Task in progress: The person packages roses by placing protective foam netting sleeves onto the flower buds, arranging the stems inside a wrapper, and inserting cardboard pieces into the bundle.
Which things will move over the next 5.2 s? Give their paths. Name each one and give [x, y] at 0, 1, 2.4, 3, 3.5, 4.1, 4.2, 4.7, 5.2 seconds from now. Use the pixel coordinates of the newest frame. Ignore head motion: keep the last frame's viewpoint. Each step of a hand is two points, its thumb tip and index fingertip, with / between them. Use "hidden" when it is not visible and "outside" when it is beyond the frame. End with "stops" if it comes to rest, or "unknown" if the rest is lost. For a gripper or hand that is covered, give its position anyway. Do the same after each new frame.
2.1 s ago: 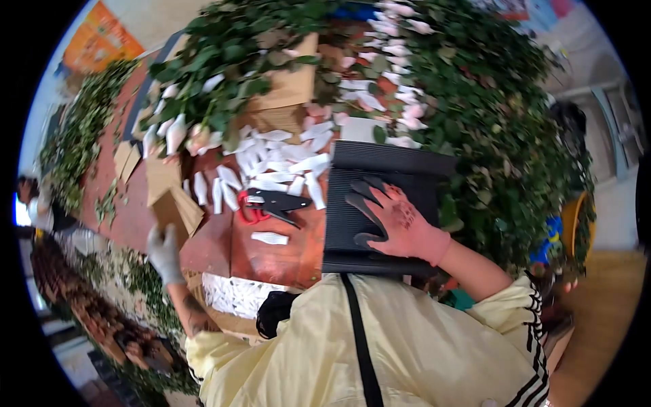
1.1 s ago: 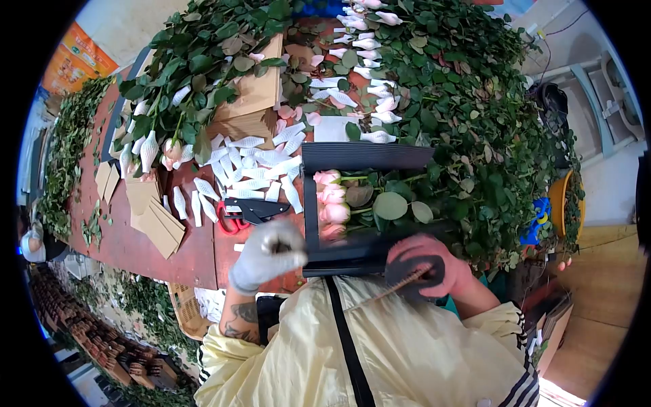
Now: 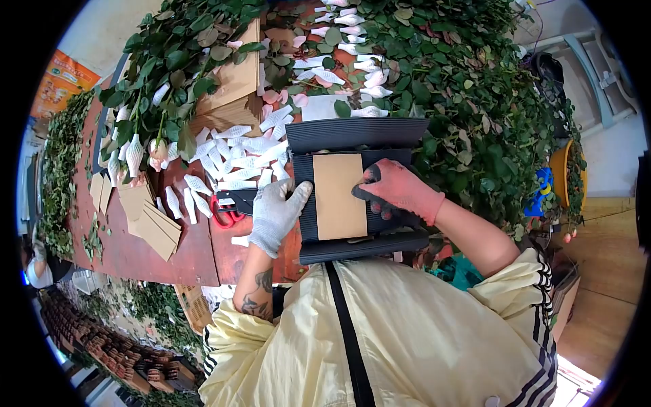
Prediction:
left hand: [309, 187]/[296, 202] [354, 247]/[345, 202] [317, 266]/[302, 240] [296, 209]/[288, 200] [301, 168]/[298, 185] [301, 166]/[302, 178] [299, 164]/[302, 175] [297, 169]/[302, 176] [312, 209]/[308, 225]
right hand: [360, 188]/[367, 190] [361, 201]/[372, 183] [354, 233]/[351, 182] [353, 235]/[350, 188] [357, 233]/[355, 186] [368, 238]/[356, 197] [364, 243]/[350, 204] [358, 239]/[346, 208] [363, 238]/[353, 200]

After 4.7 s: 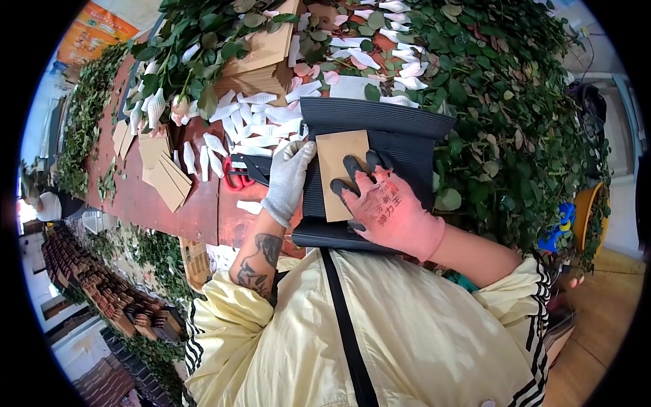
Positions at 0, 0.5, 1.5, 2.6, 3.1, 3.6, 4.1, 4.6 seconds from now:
brown cardboard piece: [344, 176] [347, 177] [367, 145] [266, 144] stops
small black corrugated sheet: [370, 179] [371, 180] [369, 198] [365, 238] [362, 244] [361, 256] [367, 234] [367, 234]
left hand: [311, 145]/[315, 153] [317, 188]/[311, 203] [220, 166]/[212, 149] [352, 209]/[368, 164] [349, 210]/[366, 165] [353, 214]/[370, 166] [338, 188]/[346, 156] [341, 192]/[341, 170]
right hand: [357, 229]/[353, 194] [362, 229]/[360, 187] [376, 198]/[382, 145] [427, 240]/[407, 227] [403, 259]/[394, 253] [403, 253]/[386, 224] [375, 160]/[369, 148] [368, 156]/[356, 135]

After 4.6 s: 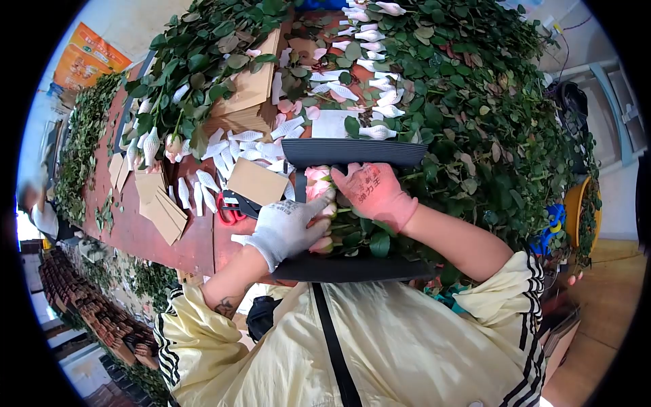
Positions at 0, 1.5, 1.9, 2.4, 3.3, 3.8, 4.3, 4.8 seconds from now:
small black corrugated sheet: [348, 268] [343, 277] [345, 221] [350, 212] stops
black stapler: [242, 205] [242, 205] [242, 205] [242, 205] [242, 205] [246, 209] [235, 190] [251, 163]
left hand: [325, 223]/[324, 202] [299, 192]/[307, 174] [307, 225]/[317, 200] [299, 186]/[290, 200] [302, 174]/[302, 186] [238, 222]/[247, 198] [248, 207]/[244, 181] [237, 170]/[225, 147]
right hand: [348, 187]/[336, 169] [385, 275]/[368, 240] [395, 222]/[393, 204] [384, 189]/[382, 170] [328, 227]/[332, 194] [327, 228]/[330, 193] stops

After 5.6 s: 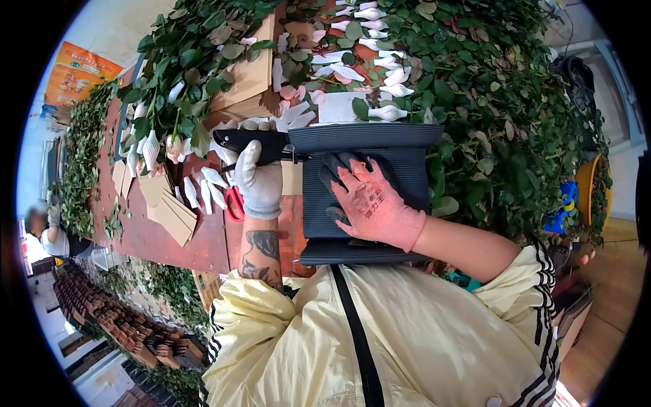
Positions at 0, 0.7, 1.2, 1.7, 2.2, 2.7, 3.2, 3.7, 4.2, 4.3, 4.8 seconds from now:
brown cardboard piece: [289, 178] [289, 178] [270, 181] [241, 174] [367, 202] [346, 202] [347, 199] [342, 206] stops
black stapler: [259, 146] [227, 178] [241, 230] stops
left hand: [254, 146]/[234, 124] [249, 188]/[240, 161] [265, 218]/[253, 180] [244, 186]/[242, 166] [278, 230]/[280, 198] [312, 238]/[301, 200] [319, 239]/[293, 196] [341, 272]/[341, 234] stops
right hand: [338, 219]/[340, 183] [341, 221]/[344, 184] [342, 219]/[341, 182] [353, 222]/[347, 182] [397, 200]/[395, 200] [368, 197]/[377, 189] [360, 240]/[355, 201] [358, 246]/[351, 207] [352, 244]/[348, 204] [355, 244]/[352, 206] [361, 252]/[356, 214]

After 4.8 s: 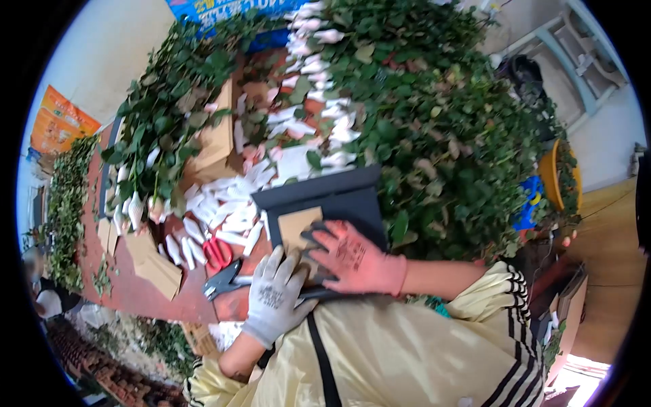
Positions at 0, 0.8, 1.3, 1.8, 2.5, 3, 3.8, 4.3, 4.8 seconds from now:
bunch of roses in white foam sleeves: hidden [360, 83] [470, 27] hidden [425, 143] [401, 201] [442, 219] [416, 167] [367, 150]
left hand: [313, 302]/[306, 269] [315, 299]/[311, 269] [319, 306]/[308, 268] [277, 314]/[257, 273] [438, 275]/outside [423, 300]/[369, 199] [408, 303]/[372, 103] [412, 255]/[296, 67] [408, 249]/[211, 69]
right hand: [325, 285]/[316, 253] [367, 103]/[367, 99] [467, 33]/[468, 8] unknown

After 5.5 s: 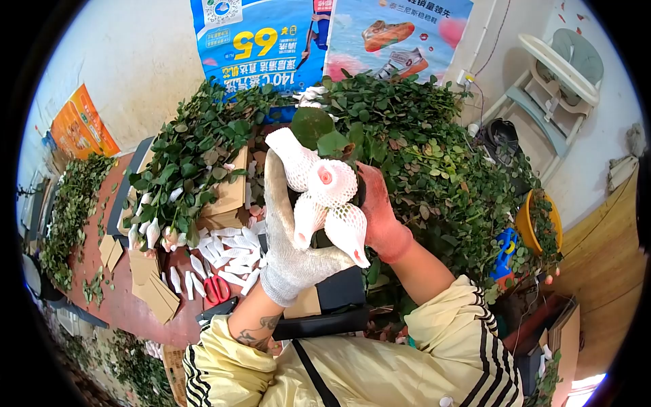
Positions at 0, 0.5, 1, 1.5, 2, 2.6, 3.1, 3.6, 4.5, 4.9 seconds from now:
bunch of roses in white foam sleeves: [325, 185] [336, 198] [353, 197] [400, 68] [300, 223] [371, 172] [301, 195] [396, 199] [304, 257] [316, 288]
single rose in white foam sleeve: hidden [297, 198] [284, 203] [267, 215] [269, 200] [256, 197] [186, 191] stops
left hand: [349, 248]/[277, 159] [294, 217]/[265, 153] [301, 206]/[268, 161] [286, 218]/[250, 174] [282, 191]/[232, 146] [284, 204]/[262, 180] [295, 216]/[275, 182] [343, 266]/[340, 183] [273, 340]/[268, 313] [280, 325]/[274, 302]
right hand: [317, 208]/[328, 159] [341, 227]/[347, 174] [347, 220]/[346, 174] [360, 96]/[370, 56] [316, 226]/[293, 190] [387, 185]/[366, 154] [322, 188]/[307, 136] [377, 204]/[365, 168] [335, 245]/[320, 230] [339, 311]/[332, 273]

